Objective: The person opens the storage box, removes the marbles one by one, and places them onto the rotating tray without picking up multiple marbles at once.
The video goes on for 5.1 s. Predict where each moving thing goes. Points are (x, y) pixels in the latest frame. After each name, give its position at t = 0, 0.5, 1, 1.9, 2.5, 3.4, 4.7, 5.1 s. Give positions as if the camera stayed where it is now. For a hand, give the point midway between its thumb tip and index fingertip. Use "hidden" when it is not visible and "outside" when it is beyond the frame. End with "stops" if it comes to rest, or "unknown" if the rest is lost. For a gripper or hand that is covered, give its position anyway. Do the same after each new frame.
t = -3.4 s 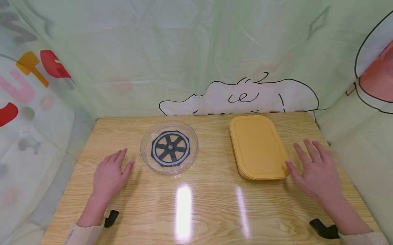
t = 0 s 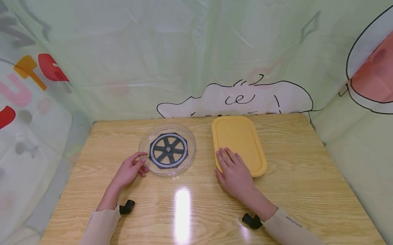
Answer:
yellow box lid: (239, 146) (239, 146) (241, 143) (254, 123) (288, 136) (295, 148) (290, 153) (290, 153)
right hand: (225, 161) (225, 162) (229, 156) (277, 139) (330, 139) (336, 157) (292, 142) (266, 130)

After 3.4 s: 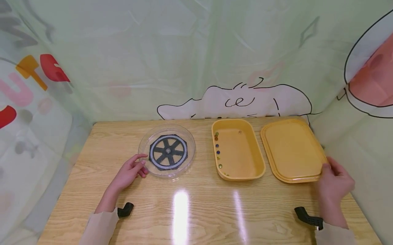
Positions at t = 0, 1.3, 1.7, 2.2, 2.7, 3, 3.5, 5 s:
right hand: (335, 159) (291, 144) (265, 132) (239, 129) (228, 130) (226, 133) (225, 135) (225, 128)

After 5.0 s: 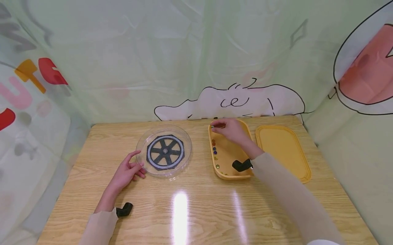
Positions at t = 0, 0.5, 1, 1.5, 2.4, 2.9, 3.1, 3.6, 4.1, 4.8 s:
green glass marble: (212, 127) (190, 133) (176, 136) (170, 140) (155, 168) stops
right hand: (220, 128) (198, 134) (184, 138) (177, 140) (174, 140) (190, 130) (200, 127) (218, 126) (224, 133) (222, 138)

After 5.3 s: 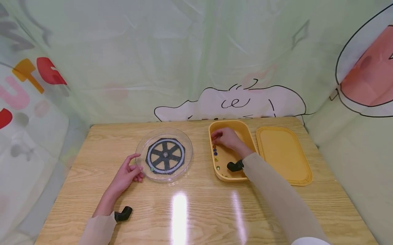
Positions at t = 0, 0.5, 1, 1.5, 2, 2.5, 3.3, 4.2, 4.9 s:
amber glass marble: (214, 142) (215, 138) (219, 131) (208, 133) (193, 142) (178, 151) (175, 162) stops
right hand: (221, 140) (223, 137) (227, 131) (216, 134) (201, 142) (187, 151) (182, 156) (220, 135) (224, 147)

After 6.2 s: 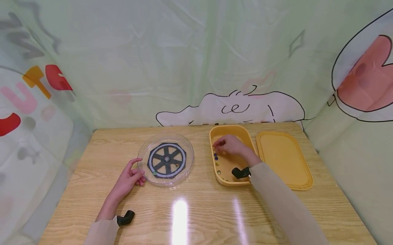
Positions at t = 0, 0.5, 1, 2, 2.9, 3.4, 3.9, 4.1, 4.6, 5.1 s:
red glass marble: (215, 147) (213, 145) (198, 147) (176, 159) (155, 143) stops
right hand: (224, 148) (221, 144) (206, 148) (184, 159) (201, 148) (220, 142) (223, 148) (223, 151) stops

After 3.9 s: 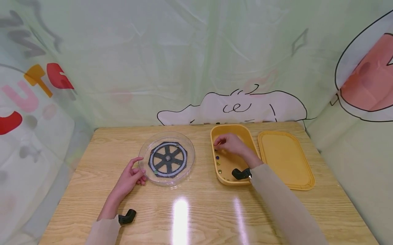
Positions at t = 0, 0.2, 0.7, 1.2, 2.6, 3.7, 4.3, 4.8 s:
blue glass marble: (216, 149) (215, 150) (215, 151) (217, 150) (199, 146) (158, 181) stops
right hand: (224, 147) (224, 151) (224, 153) (224, 152) (207, 147) (190, 155) (216, 142) (227, 151)

